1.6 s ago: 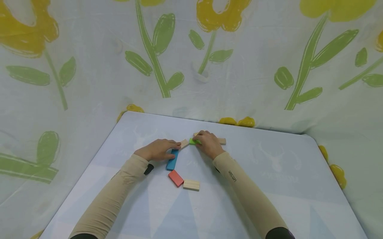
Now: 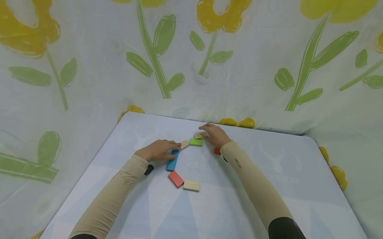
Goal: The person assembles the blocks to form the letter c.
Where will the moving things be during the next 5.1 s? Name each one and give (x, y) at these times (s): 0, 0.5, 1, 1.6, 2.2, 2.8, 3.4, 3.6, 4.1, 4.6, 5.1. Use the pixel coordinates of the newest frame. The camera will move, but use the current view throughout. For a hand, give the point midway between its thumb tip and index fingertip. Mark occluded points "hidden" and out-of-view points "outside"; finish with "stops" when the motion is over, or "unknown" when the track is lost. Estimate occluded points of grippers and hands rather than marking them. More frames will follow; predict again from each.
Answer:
light striped wooden block: (199, 135) (198, 135) (198, 136) (203, 131) (204, 135) (205, 143) (207, 146) stops
right hand: (200, 134) (196, 135) (196, 136) (201, 133) (201, 135) (202, 143) (204, 146) stops

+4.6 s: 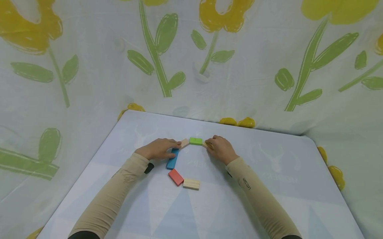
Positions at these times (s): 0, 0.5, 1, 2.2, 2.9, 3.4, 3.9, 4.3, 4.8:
brownish wooden block: hidden hidden hidden (218, 141) (218, 141) (220, 140) (229, 140) (232, 139) (232, 142)
right hand: (205, 146) (205, 146) (205, 146) (215, 139) (215, 142) (218, 141) (227, 141) (231, 141) (231, 145)

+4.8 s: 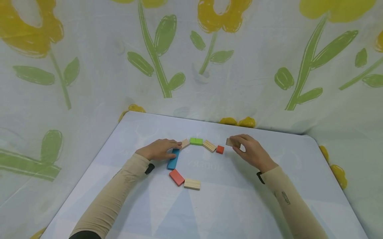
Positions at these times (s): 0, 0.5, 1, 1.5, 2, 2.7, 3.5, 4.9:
brownish wooden block: (232, 142) (227, 148) (223, 156) (217, 166) (211, 172) (208, 181) stops
right hand: (231, 145) (227, 151) (224, 160) (217, 169) (212, 175) (207, 183) (208, 182) (211, 176)

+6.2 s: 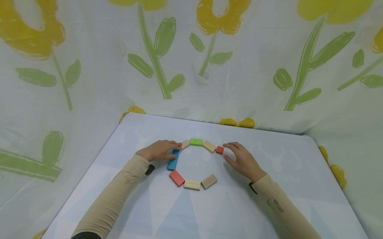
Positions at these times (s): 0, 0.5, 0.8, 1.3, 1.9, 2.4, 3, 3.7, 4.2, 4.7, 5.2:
small red cube: (220, 150) (220, 150) (220, 150) (220, 149) (220, 149) (221, 149) (226, 147) (223, 150) (221, 156) (218, 165) hidden
right hand: (223, 152) (222, 150) (220, 150) (218, 150) (218, 150) (219, 150) (224, 148) (222, 152) (219, 159) (216, 168) unknown

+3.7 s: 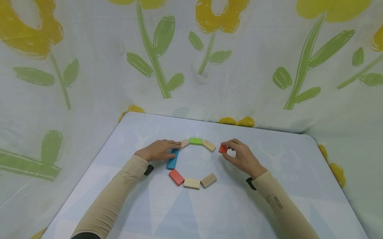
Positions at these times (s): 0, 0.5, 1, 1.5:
small red cube: (223, 149) (220, 155) (218, 164) hidden
right hand: (221, 151) (218, 158) (215, 167) unknown

